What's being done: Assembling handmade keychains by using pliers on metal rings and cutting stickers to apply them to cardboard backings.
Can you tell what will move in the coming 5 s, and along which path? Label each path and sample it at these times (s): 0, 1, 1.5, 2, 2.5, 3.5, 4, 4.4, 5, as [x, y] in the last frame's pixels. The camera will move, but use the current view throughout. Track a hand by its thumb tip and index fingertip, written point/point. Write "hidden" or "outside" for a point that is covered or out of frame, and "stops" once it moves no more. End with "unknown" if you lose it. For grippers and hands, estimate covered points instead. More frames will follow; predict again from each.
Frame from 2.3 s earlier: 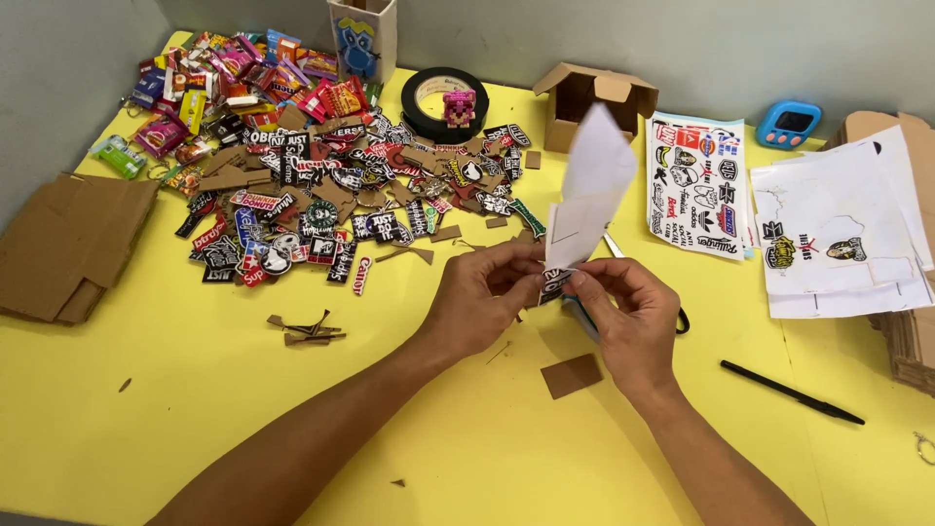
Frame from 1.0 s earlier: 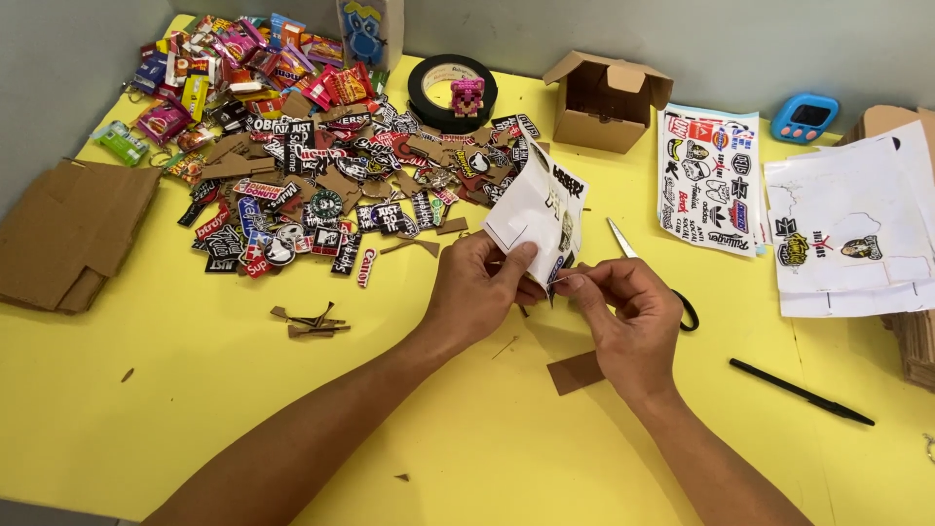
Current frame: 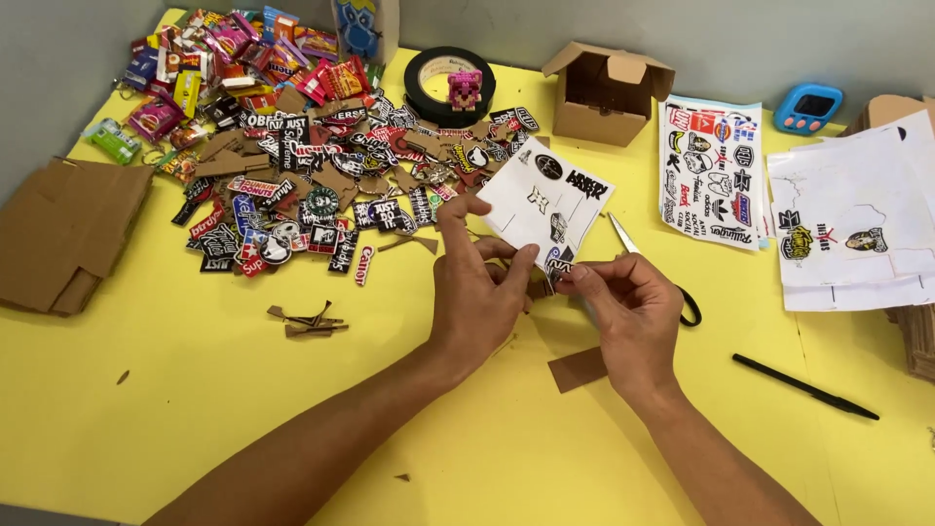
white partly used sticker sheet: [544, 205] [548, 209] [533, 204] [534, 201] [528, 199] [561, 197] [672, 216] [708, 198] [685, 247]
black NASA sticker: [560, 272] [582, 276] [578, 272] [569, 277] [593, 257] [650, 247] [727, 219] [801, 210] [658, 223]
left hand: [527, 251]/[488, 211] [549, 291]/[552, 282] [543, 281]/[542, 278] [542, 281]/[540, 280] [539, 275]/[540, 271] [567, 249]/[559, 237] [661, 273]/[657, 258] [695, 246]/[697, 236] [613, 251]/[607, 258]
right hand: [573, 271]/[576, 277] [582, 282]/[598, 272] [573, 282]/[593, 270] [581, 273]/[592, 279] [594, 266]/[605, 268] [662, 274]/[666, 262] [731, 240]/[736, 239] [805, 251]/[820, 240] [627, 271]/[659, 214]

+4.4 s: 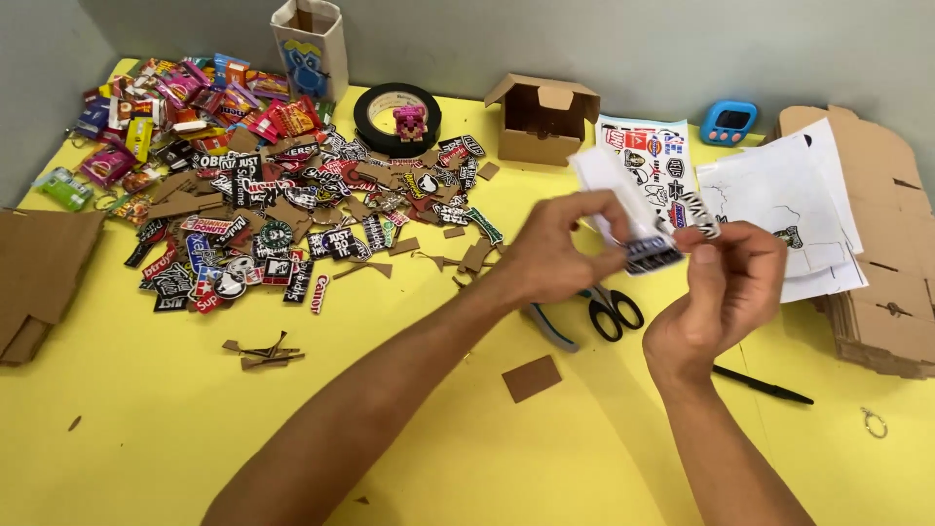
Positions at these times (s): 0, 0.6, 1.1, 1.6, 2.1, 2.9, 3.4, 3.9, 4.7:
white partly used sticker sheet: [625, 209] [609, 255] stops
black NASA sticker: [700, 215] [588, 234] [574, 243] [581, 224] [545, 256] [514, 268] [506, 274] stops
small brown cardboard rectangle: [532, 378] [532, 378] [532, 378] [543, 380] [527, 335] [501, 264] [502, 272] [503, 275] [506, 280]
left hand: [619, 253]/[617, 243] [554, 262]/[550, 269] [507, 238]/[518, 216] [543, 408]/[519, 372] [510, 320]/[509, 298] [474, 275]/[488, 236] [484, 283]/[504, 252] [484, 282]/[503, 253] [496, 277]/[503, 260]
right hand: [706, 251]/[719, 240] [566, 280]/[588, 225] [554, 282]/[571, 234] [577, 264]/[591, 237] [565, 285]/[560, 269] [527, 278]/[530, 284] [519, 278]/[519, 280] stops

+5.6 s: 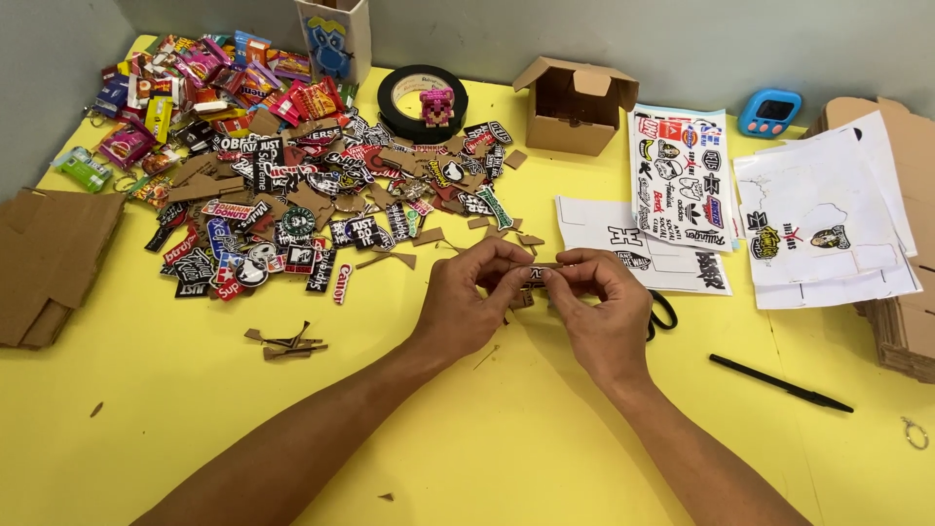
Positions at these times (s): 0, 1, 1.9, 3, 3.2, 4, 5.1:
black NASA sticker: [536, 275] [538, 270] [542, 282] [448, 219] [445, 229] [450, 232] [483, 238]
small brown cardboard rectangle: [535, 276] [537, 273] [541, 282] [455, 221] [451, 229] [456, 235] [488, 242]
black-handled scissors: [654, 302] [654, 302] [654, 302] hidden hidden [625, 294] [651, 295]
left hand: [530, 274]/[536, 265] [524, 270]/[531, 259] [533, 287]/[545, 251] [450, 243]/[440, 200] [451, 239]/[460, 218] [460, 239]/[459, 222] [484, 257]/[479, 221]
right hand: [544, 276]/[554, 280] [553, 271]/[583, 243] [555, 279]/[574, 238] [588, 294]/[574, 282] [596, 292]/[582, 279] [635, 294]/[636, 301] [680, 331]/[647, 306]

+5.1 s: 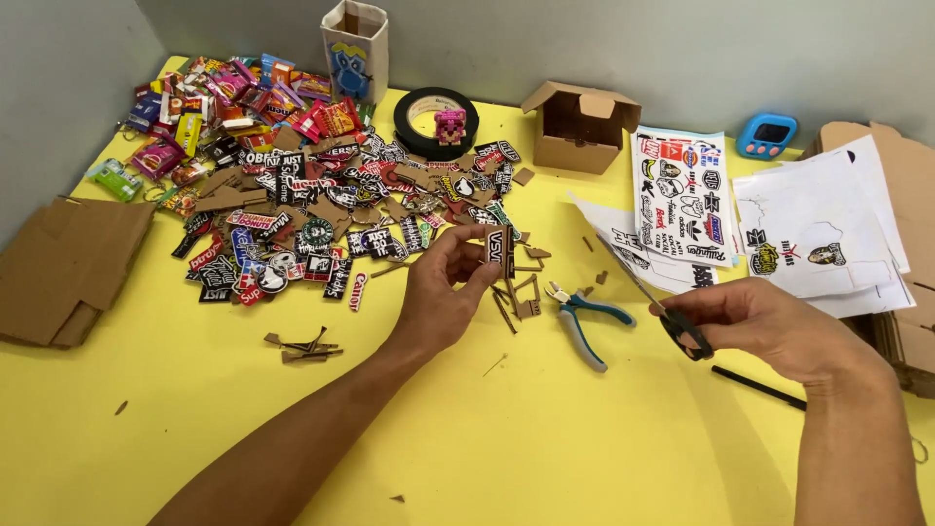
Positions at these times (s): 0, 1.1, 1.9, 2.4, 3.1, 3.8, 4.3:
black NASA sticker: [495, 247] [493, 235] [509, 268] stops
small brown cardboard rectangle: [500, 251] [498, 236] [513, 265] stops
black-handled scissors: [656, 304] [576, 284] [564, 299] [539, 311] stops
left hand: [496, 265]/[492, 231] [497, 253]/[493, 243] [521, 282]/[500, 276] [518, 271]/[520, 279] [524, 278]/[531, 257] [528, 282]/[526, 282] [527, 278]/[524, 285]
right hand: [683, 340]/[652, 316] [551, 337]/[555, 295] [534, 338]/[541, 311] [521, 356]/[517, 328] [533, 357]/[520, 325] stops

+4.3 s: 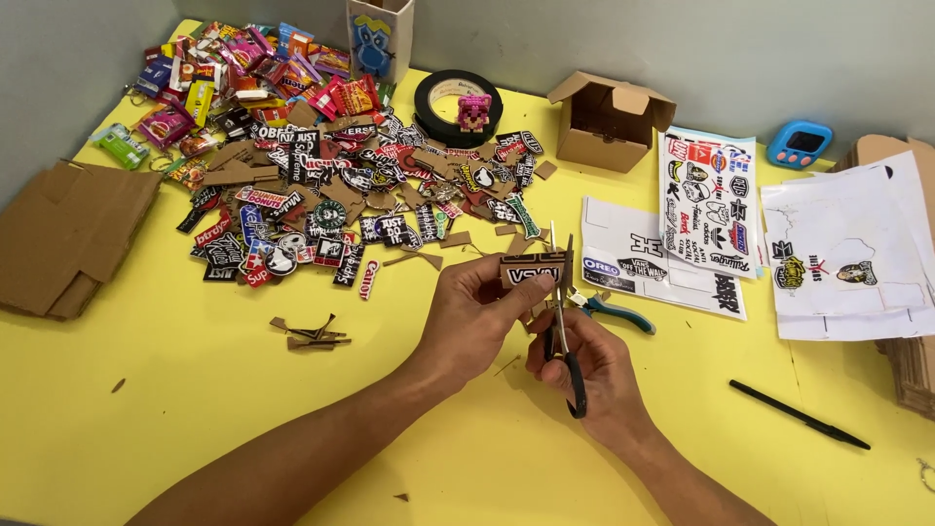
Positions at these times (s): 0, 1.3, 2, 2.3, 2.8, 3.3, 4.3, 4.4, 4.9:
right hand: [550, 370]/[532, 334] [548, 368]/[531, 331] [546, 364]/[532, 339] [539, 355]/[531, 338] [543, 362]/[533, 339] [535, 356]/[533, 341] [528, 362]/[532, 344] stops

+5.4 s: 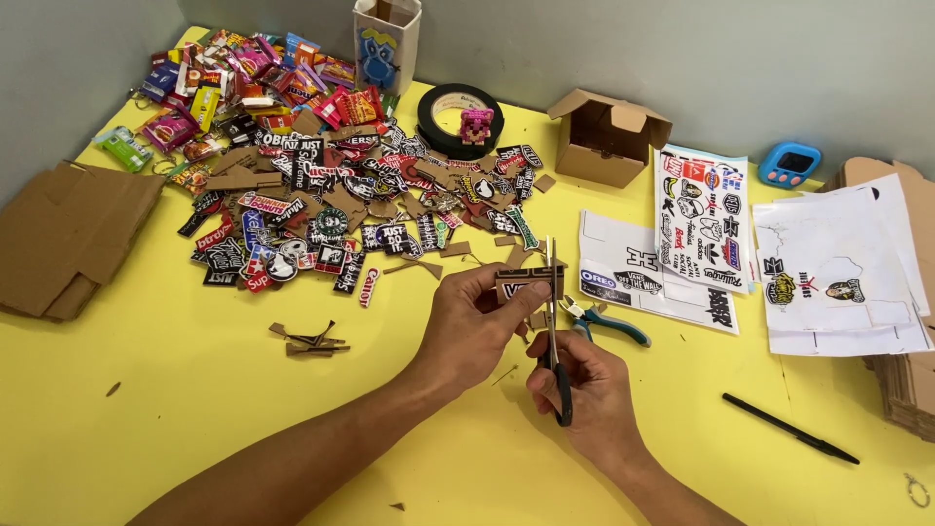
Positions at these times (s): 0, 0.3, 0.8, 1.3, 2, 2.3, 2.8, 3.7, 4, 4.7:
black NASA sticker: [523, 291] [520, 294] [503, 299] [505, 296] [527, 278] [528, 268] [537, 273] stops
small brown cardboard rectangle: [529, 285] [524, 288] [507, 296] [506, 292] [531, 272] [532, 266] [541, 270] stops
left hand: [543, 288]/[540, 294] [538, 291]/[541, 293] [527, 299]/[514, 323] [521, 292]/[516, 313] [541, 289]/[533, 303] [536, 287]/[525, 295] [542, 292]/[533, 304] [546, 296]/[540, 311] stops
right hand: [532, 367]/[533, 358] [525, 364]/[525, 357] [520, 356]/[519, 381] [520, 352]/[517, 374] [546, 372]/[531, 349] [551, 373]/[528, 349] [546, 374]/[527, 354] stops

